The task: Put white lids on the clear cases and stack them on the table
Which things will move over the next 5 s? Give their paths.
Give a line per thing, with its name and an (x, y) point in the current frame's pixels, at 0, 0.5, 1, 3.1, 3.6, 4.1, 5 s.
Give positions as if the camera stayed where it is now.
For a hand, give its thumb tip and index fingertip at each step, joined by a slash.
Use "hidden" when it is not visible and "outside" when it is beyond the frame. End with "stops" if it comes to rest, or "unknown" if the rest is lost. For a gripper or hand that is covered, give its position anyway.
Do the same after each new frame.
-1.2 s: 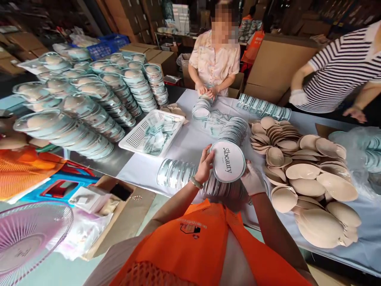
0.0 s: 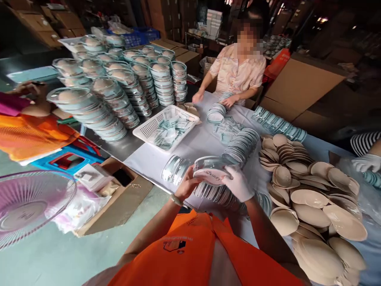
clear case with white lid: (212, 171) (215, 176) (230, 164) hidden hidden hidden hidden
row of lidded clear cases: (242, 146) (242, 146) (242, 146) (205, 134) stops
clear case with white lid: hidden hidden hidden hidden (261, 209) (280, 215) (268, 183)
left hand: (203, 176)/(200, 165) (211, 160)/(214, 168) (225, 147)/(222, 148) (195, 140)/(194, 144) (227, 174)/(225, 162) (265, 205)/(258, 184) (250, 164)/(254, 163)
right hand: (223, 175)/(221, 169) (229, 181)/(226, 177) (233, 169)/(234, 167) (216, 119)/(221, 118) (268, 205)/(268, 208) (289, 216)/(280, 213) (293, 197)/(286, 189)

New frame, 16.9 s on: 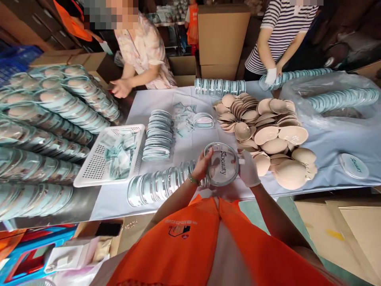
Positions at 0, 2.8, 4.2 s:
clear case with white lid: (221, 164) (207, 162) (168, 146)
left hand: (211, 147)/(214, 147) (194, 141)/(199, 141) (181, 139)/(190, 138)
right hand: (234, 161)/(235, 154) (213, 163)/(204, 163) (218, 184)/(215, 183)

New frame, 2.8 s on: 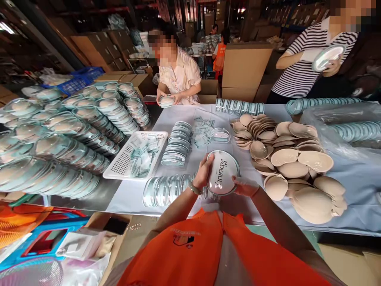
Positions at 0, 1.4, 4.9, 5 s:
clear case with white lid: (222, 172) (188, 153) hidden hidden
left hand: (213, 151)/(216, 152) (200, 148)/(208, 148) (210, 172)/(211, 154) (210, 179)/(210, 158)
right hand: (229, 174)/(219, 173) (233, 195)/(230, 193) (214, 188)/(209, 170) (214, 198)/(206, 179)

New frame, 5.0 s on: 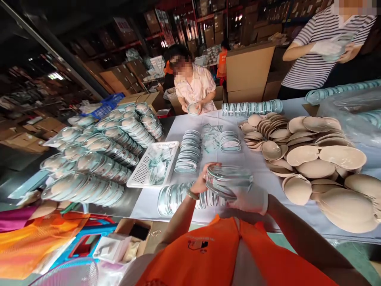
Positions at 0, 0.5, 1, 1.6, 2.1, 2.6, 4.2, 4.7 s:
clear case with white lid: (229, 180) (229, 170) (233, 169) (231, 147) (233, 150) stops
clear case with white lid: hidden hidden hidden (224, 186) (223, 185) (221, 182) (209, 167) hidden
left hand: (218, 185)/(218, 164) (221, 178)/(212, 165) (231, 164)/(241, 177) (214, 180)/(209, 173) (218, 200)/(214, 179) (210, 169)/(217, 166) (220, 166)/(229, 168) unknown
right hand: (224, 204)/(215, 186) (248, 180)/(245, 174) (245, 167)/(242, 160) (229, 157)/(229, 153) unknown

